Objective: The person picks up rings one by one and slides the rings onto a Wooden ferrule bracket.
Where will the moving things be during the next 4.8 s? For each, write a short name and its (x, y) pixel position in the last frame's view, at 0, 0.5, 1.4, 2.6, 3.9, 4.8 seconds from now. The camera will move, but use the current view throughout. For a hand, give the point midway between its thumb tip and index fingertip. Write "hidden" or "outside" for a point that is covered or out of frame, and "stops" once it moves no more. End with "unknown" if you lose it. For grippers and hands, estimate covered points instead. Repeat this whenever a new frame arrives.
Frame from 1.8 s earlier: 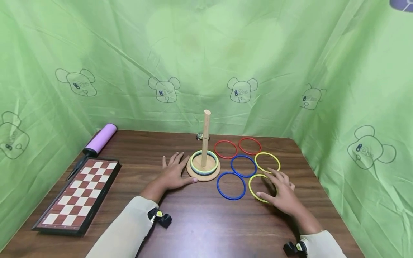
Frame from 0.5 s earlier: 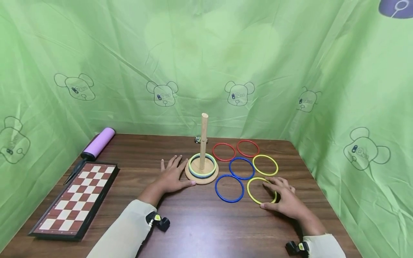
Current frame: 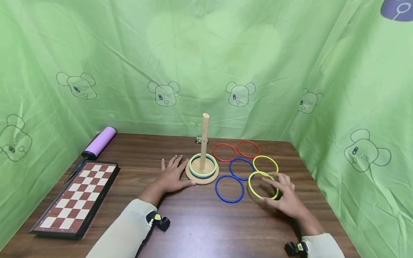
yellow plastic ring: (263, 186) (256, 174) (242, 152) (222, 118) (205, 151) (202, 161)
right hand: (262, 191) (253, 178) (238, 154) (219, 118) (204, 150) (202, 161)

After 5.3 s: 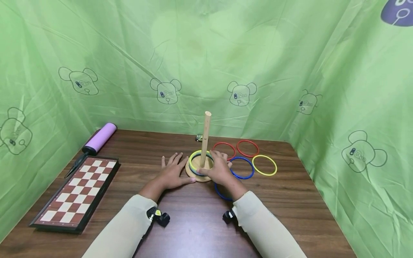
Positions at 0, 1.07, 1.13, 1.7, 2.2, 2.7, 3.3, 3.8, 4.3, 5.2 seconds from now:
yellow plastic ring: (264, 166) (264, 166) (264, 166) (264, 166) (264, 166) (264, 166) (264, 166) (264, 166) (266, 164) (258, 156)
right hand: (202, 160) (203, 160) (204, 160) (233, 156) (253, 155) (260, 159) (261, 165) (262, 165) (263, 163) (257, 156)

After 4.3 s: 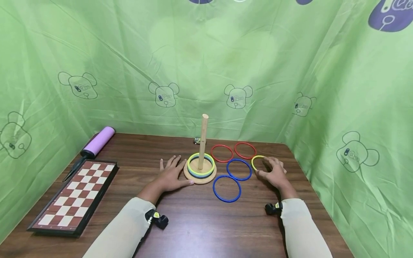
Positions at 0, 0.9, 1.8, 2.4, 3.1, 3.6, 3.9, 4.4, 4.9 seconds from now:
yellow plastic ring: (263, 165) (255, 157) (242, 140) (231, 122) (210, 123) (208, 138) (206, 147) (202, 156) (202, 159)
right hand: (261, 164) (254, 157) (240, 139) (230, 120) (209, 123) (207, 137) (203, 146) (199, 155) (198, 159)

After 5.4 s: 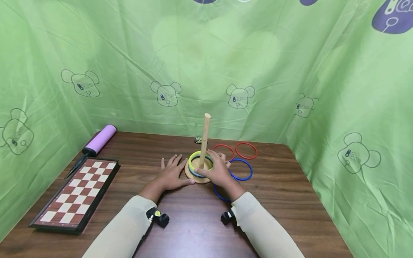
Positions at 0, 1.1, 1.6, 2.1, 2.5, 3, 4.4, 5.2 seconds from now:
blue plastic ring: (240, 170) (240, 170) (240, 170) (240, 170) (240, 170) (240, 170) (241, 156) (236, 136)
right hand: (199, 160) (204, 162) (222, 162) (238, 167) (240, 170) (241, 173) (241, 159) (237, 138)

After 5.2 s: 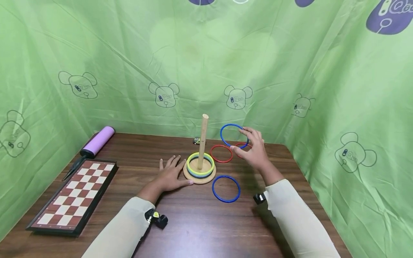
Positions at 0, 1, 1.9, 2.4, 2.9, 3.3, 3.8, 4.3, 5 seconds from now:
blue plastic ring: (234, 136) (218, 116) (205, 146) (202, 159) stops
right hand: (235, 139) (218, 121) (204, 149) (201, 160) (200, 162) (200, 164) (199, 164) (209, 169) (221, 185)

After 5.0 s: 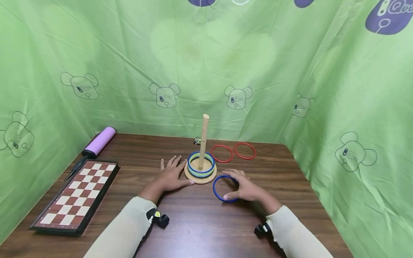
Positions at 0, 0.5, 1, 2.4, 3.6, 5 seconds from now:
blue plastic ring: (227, 188) (227, 188) (228, 188) (233, 174) (234, 136) (206, 141)
right hand: (222, 185) (226, 188) (228, 190) (232, 175) (233, 137) (204, 140)

